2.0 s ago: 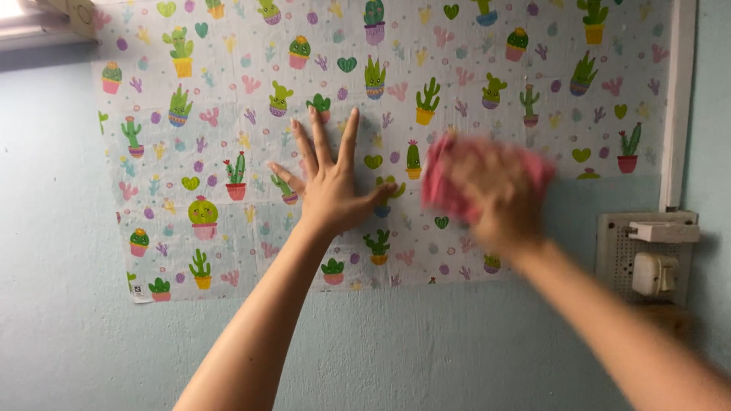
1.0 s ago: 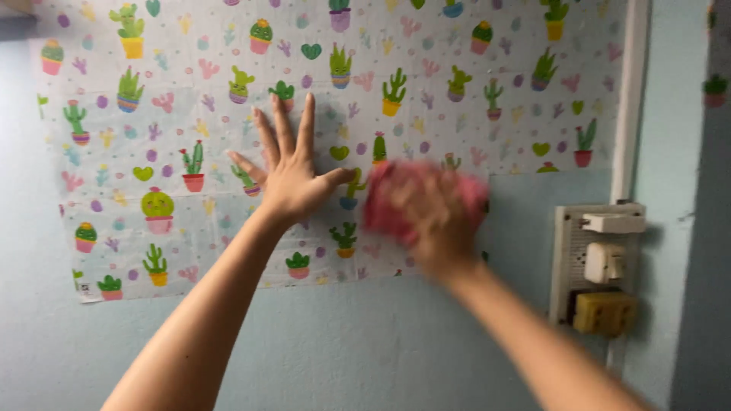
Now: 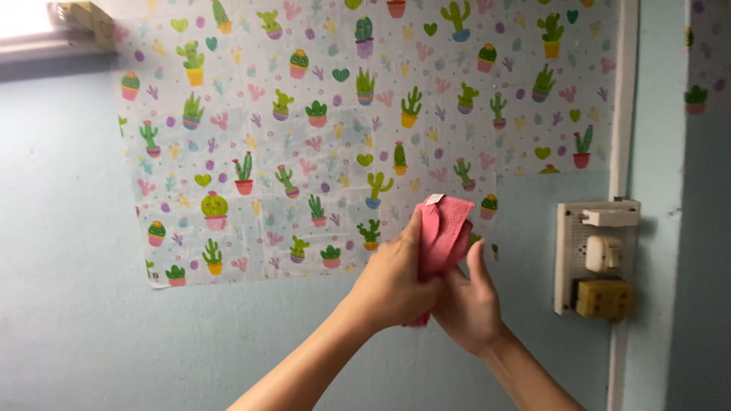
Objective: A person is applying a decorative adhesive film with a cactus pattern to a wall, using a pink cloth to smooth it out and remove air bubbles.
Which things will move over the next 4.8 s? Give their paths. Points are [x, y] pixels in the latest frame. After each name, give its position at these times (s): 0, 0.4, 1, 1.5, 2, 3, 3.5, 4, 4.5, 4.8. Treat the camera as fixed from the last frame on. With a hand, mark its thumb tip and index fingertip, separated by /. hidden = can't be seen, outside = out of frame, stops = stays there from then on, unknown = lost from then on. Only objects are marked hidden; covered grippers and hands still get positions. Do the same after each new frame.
pink cloth: [441, 242] [325, 34] [342, 237] [290, 78] [303, 212] [236, 154] [246, 302] [201, 122] [191, 269] [176, 199]
left hand: [427, 282]/[426, 218] [302, 67]/[315, 10] [336, 245]/[360, 218] [265, 101]/[265, 58] [291, 216]/[316, 193] [232, 163]/[240, 135] [240, 301]/[265, 286] [181, 139]/[174, 124] [189, 274]/[207, 253] [155, 204]/[162, 181]
right hand: [481, 242]/[407, 230] [410, 249]/[414, 216] [398, 254]/[404, 215] [358, 274]/[356, 239] [393, 250]/[392, 221] [382, 241]/[398, 209] stops

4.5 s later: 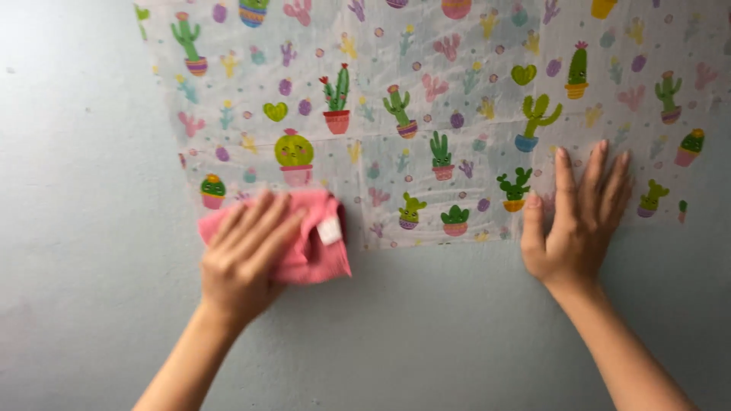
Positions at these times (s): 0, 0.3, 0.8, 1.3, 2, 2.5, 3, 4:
pink cloth: [283, 237] [271, 135] [228, 132] [216, 231] [207, 145] [207, 239] [293, 44] outside
left hand: [281, 244]/[301, 215] [243, 143]/[247, 106] [218, 130]/[237, 102] [195, 231]/[196, 199] [187, 161]/[206, 112] [174, 257]/[174, 215] [285, 81]/[299, 3] outside
right hand: [535, 197]/[563, 151] [532, 199]/[557, 155] [531, 200]/[552, 159] [493, 178]/[512, 121] [473, 159]/[484, 105] [474, 160]/[485, 106] [478, 160]/[490, 107] [410, 181]/[430, 105]

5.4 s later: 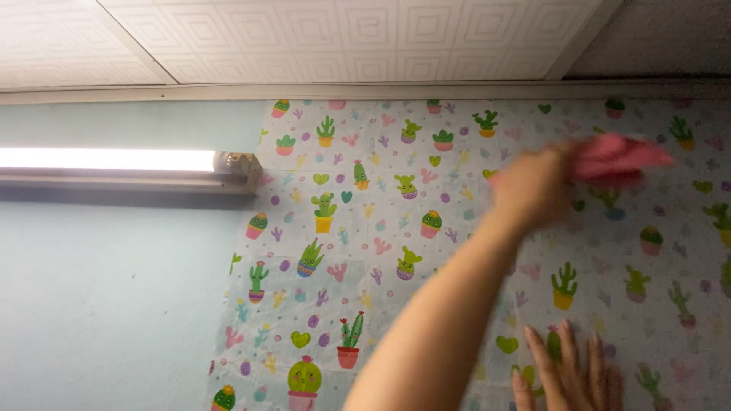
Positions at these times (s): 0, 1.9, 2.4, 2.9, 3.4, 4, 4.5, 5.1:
pink cloth: [600, 160] [694, 178] [388, 146] [285, 174] [546, 175] [709, 255] [329, 193] [354, 227]
left hand: [554, 182]/[578, 141] [706, 202]/[717, 168] [396, 177]/[389, 136] [306, 189]/[268, 172] [565, 200]/[536, 156] [703, 286]/outside [324, 232]/[312, 177] [384, 249]/[333, 227]
right hand: [520, 374]/[532, 330] outside outside/[621, 381] outside/[617, 377] outside/[633, 385] outside/[640, 392] outside/[622, 378] outside/[621, 379]

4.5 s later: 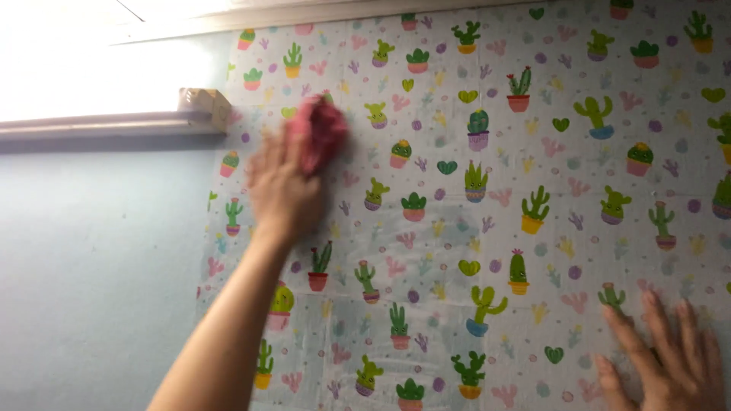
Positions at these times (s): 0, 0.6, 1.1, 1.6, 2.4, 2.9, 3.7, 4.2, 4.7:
pink cloth: [314, 135] [341, 169] outside [729, 268] [267, 222] [421, 230] [509, 289] [486, 297] [489, 297]
left hand: [312, 175]/[297, 119] [373, 190]/[321, 170] [730, 243]/outside [697, 301]/outside [290, 249]/[243, 233] [461, 271]/[413, 238] [493, 323]/[530, 270] [478, 325]/[503, 275] [475, 325]/[507, 277]
right hand: [598, 363]/[608, 308] [594, 364]/[604, 308] [618, 380]/[636, 318] [602, 367]/[615, 328] [600, 367]/[606, 313] [594, 364]/[600, 314] [634, 361]/[640, 317] [610, 233]/[648, 186] [617, 234]/[650, 185]

